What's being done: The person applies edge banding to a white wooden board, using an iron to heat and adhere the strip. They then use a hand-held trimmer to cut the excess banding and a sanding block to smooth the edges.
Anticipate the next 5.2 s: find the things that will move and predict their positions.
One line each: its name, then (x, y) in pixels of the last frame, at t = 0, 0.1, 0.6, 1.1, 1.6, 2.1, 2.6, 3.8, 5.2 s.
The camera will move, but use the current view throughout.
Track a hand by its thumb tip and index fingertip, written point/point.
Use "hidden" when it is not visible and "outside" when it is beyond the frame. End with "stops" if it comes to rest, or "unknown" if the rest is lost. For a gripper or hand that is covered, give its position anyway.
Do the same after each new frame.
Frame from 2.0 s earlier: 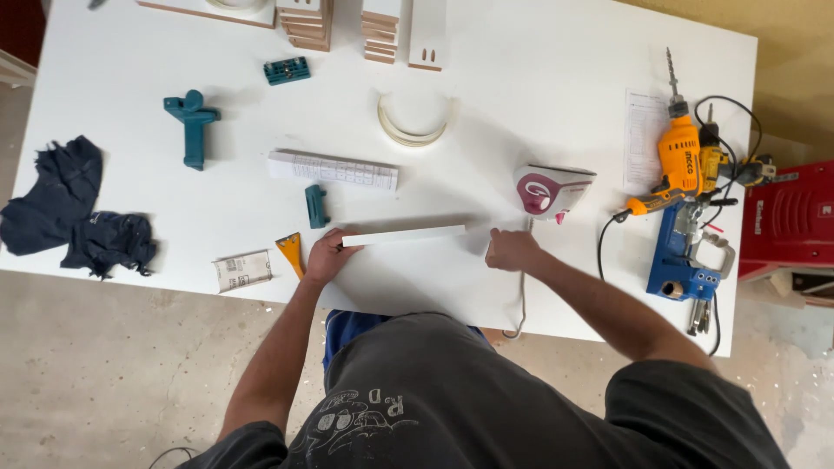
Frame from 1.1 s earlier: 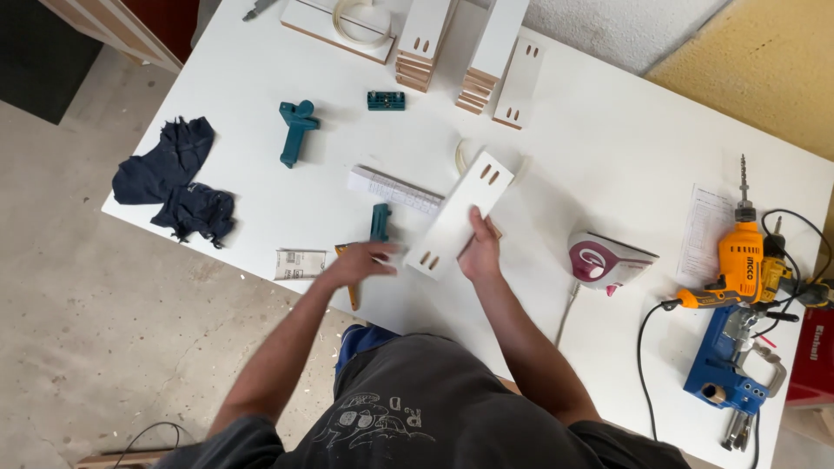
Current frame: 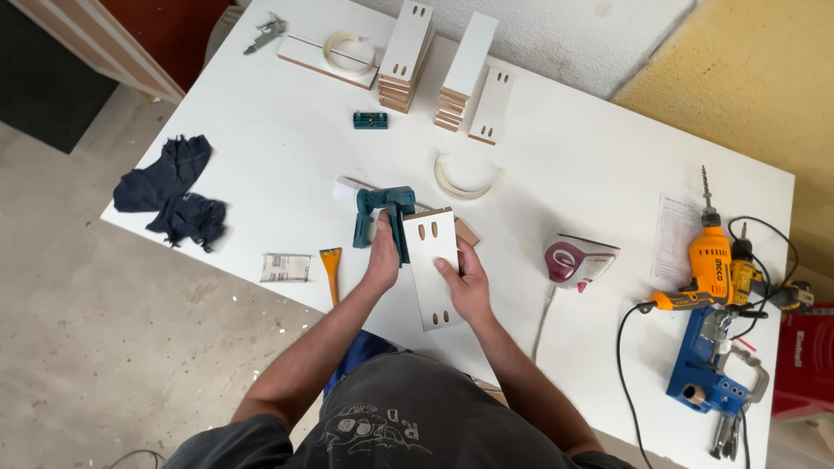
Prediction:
white board with pocket holes and groove: (435, 268) (434, 276) (377, 328) (234, 466) (205, 428) (218, 439) (214, 425) outside (439, 330)
teal end cutter with handle: (384, 211) (385, 221) (332, 283) (226, 421) (135, 381) (136, 429) (115, 421) (182, 405) (273, 220)
left hand: (379, 215)/(389, 203) (382, 234)/(389, 212) (369, 291)/(351, 286) (262, 435)/(253, 412) (184, 393)/(178, 358) (96, 410)/(181, 387) (89, 407)/(183, 372) (208, 447)/(200, 414) (279, 243)/(264, 230)
right hand: (439, 259)/(451, 231) (441, 268)/(449, 238) (383, 323)/(390, 297) (253, 444)/(204, 403) (196, 442)/(222, 439) (222, 443)/(208, 429) (223, 430)/(207, 420) (219, 449)/(175, 338) (439, 322)/(430, 314)

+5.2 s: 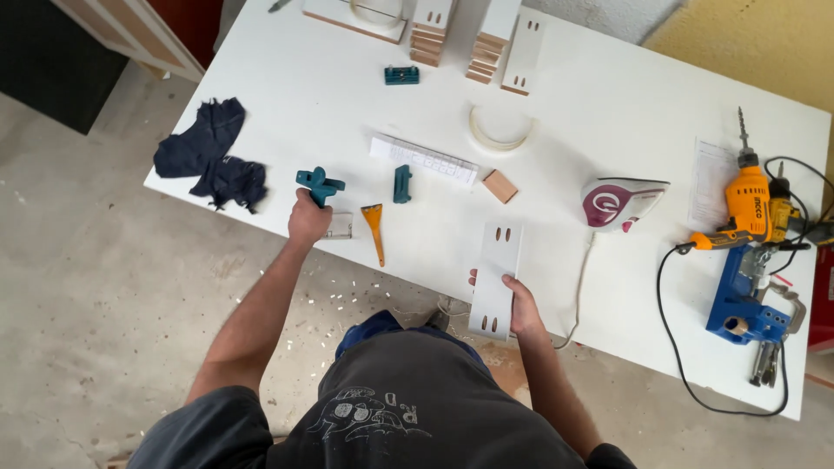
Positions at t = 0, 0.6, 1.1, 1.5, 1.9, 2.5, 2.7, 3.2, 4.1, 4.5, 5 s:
white board with pocket holes and groove: (495, 280) (484, 306) (472, 304) (469, 290) (476, 288) (476, 288) (469, 293) (458, 290) stops
teal end cutter with handle: (319, 186) (338, 94) (338, 75) stops
teal rectangular edge trimmer: (403, 184) (403, 184) (403, 184) (399, 186) (435, 261) (409, 331) (414, 338) (395, 300) (421, 300) (527, 343) (394, 342)
left hand: (327, 209)/(311, 197) (336, 110)/(325, 94) (333, 96)/(321, 72) (393, 183)/(406, 182) (428, 264)/(440, 258) (419, 335)/(425, 339) (485, 311)/(505, 299) (466, 305)/(487, 297) (470, 294)/(488, 294) (471, 293)/(489, 293) (449, 312)/(488, 293)
right hand: (498, 271)/(483, 268) (493, 306)/(496, 311) (480, 306)/(483, 314) (476, 292)/(477, 302) (434, 280)/(461, 284) (408, 322)/(423, 332) (419, 329)/(430, 330) (403, 305)/(409, 304) (432, 298)/(437, 306) (540, 347)/(537, 351) (411, 337)/(402, 339)

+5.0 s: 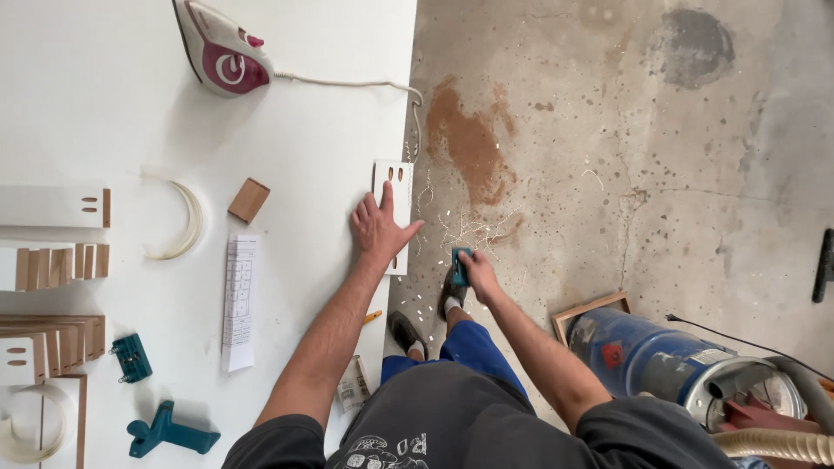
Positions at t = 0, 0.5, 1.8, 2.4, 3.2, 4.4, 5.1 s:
white board with pocket holes and groove: (391, 218) (429, 251) (391, 211) (388, 219) (392, 222) (391, 218) (414, 212)
teal rectangular edge trimmer: (461, 267) (491, 273) (451, 321) (415, 289) (410, 274) (481, 307) (494, 306)
left hand: (420, 223)/(389, 184) (444, 235)/(445, 244) (391, 195)/(371, 174) (402, 208)/(383, 185) (397, 207)/(385, 186) (415, 218)/(387, 180) (454, 223)/(414, 161)
right hand: (452, 251)/(455, 258) (485, 264)/(486, 250) (443, 311)/(441, 303) (416, 278)/(416, 269) (408, 262)/(415, 252) (477, 293)/(477, 302) (493, 291)/(491, 294)

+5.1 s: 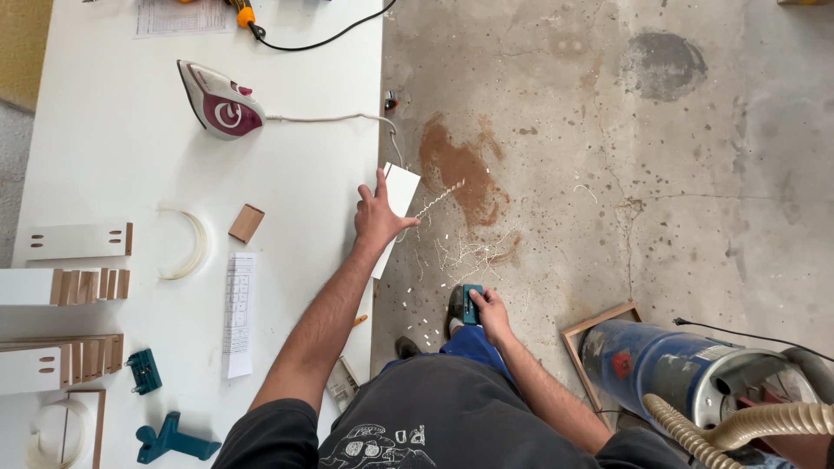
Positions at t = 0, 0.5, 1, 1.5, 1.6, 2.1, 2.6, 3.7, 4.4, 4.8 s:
white board with pocket holes and groove: (388, 220) (338, 239) (343, 245) stops
teal rectangular edge trimmer: (472, 304) (479, 306) (414, 281) (247, 409) (240, 415) stops
small wooden block: (246, 223) (246, 223) (246, 223) (246, 223) (246, 228) (297, 280) (386, 363) (398, 295) (392, 312) (387, 304)
piece of sandpaper with printed back: (341, 380) (341, 380) (341, 380) (341, 380) (341, 380) (343, 385) (324, 330) (380, 309) (373, 300) (372, 308)
left hand: (419, 223)/(378, 172) (352, 224)/(307, 207) (360, 232)/(324, 228) (256, 409)/(229, 406) (245, 413)/(218, 413) (347, 387)/(329, 388) (326, 344)/(325, 348) (368, 328)/(365, 309) (376, 314)/(380, 315) (380, 307)/(382, 313)
right hand: (469, 289)/(469, 293) (476, 293)/(478, 295) (410, 276)/(412, 273) (272, 254)/(250, 242) (262, 232)/(229, 222) (288, 296)/(285, 284) (387, 392)/(357, 358) (389, 327)/(392, 286) (374, 342)/(374, 307) (386, 336)/(366, 290)

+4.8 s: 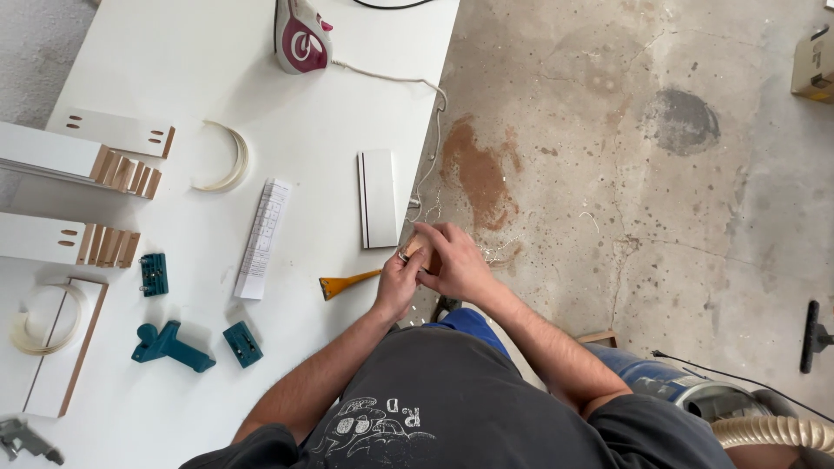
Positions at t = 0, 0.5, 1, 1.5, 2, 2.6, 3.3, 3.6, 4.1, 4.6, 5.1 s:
white board with pocket holes and groove: (378, 199) (378, 199) (388, 203) (394, 204) stops
small wooden block: (422, 250) (451, 238) (463, 246) (433, 238) (418, 228) (427, 178) (416, 222) (413, 235) (418, 199) (427, 150) (389, 235)
piece of sandpaper with printed back: (413, 246) (450, 239) (464, 247) (433, 237) (418, 227) (427, 177) (416, 221) (413, 234) (418, 198) (428, 149) (395, 229)
left hand: (422, 247)/(423, 253) (418, 225)/(409, 211) (408, 192)/(388, 158) (411, 184)/(397, 161) (404, 180)/(398, 160) (405, 180)/(399, 161) (405, 179)/(398, 161) (405, 179)/(399, 161) (399, 177)/(398, 161) stops
right hand: (421, 275)/(415, 225) (448, 234)/(452, 209) (467, 238)/(468, 223) (424, 244)/(430, 227) (405, 234)/(410, 220) (418, 182)/(422, 168) (405, 228)/(405, 219) (403, 241)/(402, 231) (412, 205)/(410, 195) (417, 158)/(418, 147) (343, 311)/(338, 309)

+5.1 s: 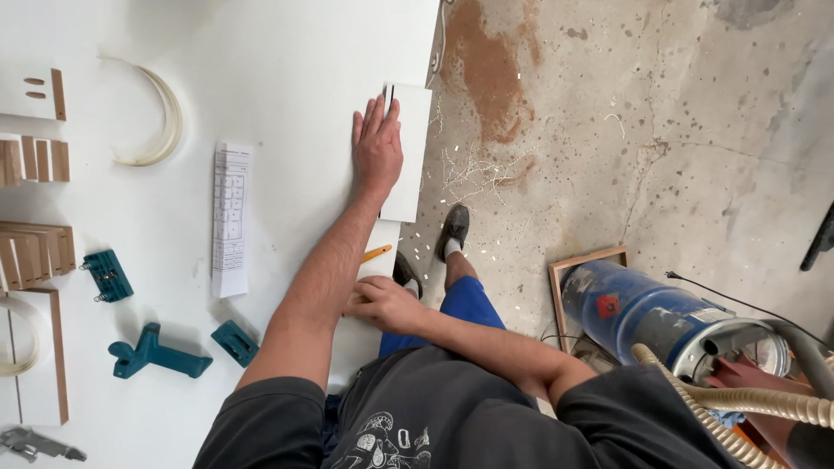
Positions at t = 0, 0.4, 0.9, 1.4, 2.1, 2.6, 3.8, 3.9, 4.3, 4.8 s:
small wooden block: (394, 209) (363, 300) (363, 300) (363, 300) (363, 300) (363, 300) (363, 300) (363, 300) (396, 271) (441, 231)
piece of sandpaper with printed back: (402, 204) (374, 297) (374, 297) (374, 297) (374, 297) (374, 297) hidden hidden hidden (444, 234)
yellow scraper: (370, 254) (390, 257) (418, 261) (411, 255) (424, 161) (482, 140) (320, 254) (314, 263) (306, 266) (306, 266)
left hand: (399, 122)/(396, 101) (397, 126)/(396, 103) (397, 127)/(397, 104) (400, 125)/(398, 103) (399, 124)/(399, 103) (435, 146)/(400, 103) (403, 129)/(388, 96) stops
right hand: (349, 311)/(343, 310) (362, 265)/(363, 266) (418, 255)/(413, 265) (412, 248)/(402, 251) (426, 148)/(417, 152) (484, 136)/(475, 134) (339, 266)/(335, 252) (329, 279)/(323, 256) (352, 308)/(353, 300) (443, 230)/(444, 211)

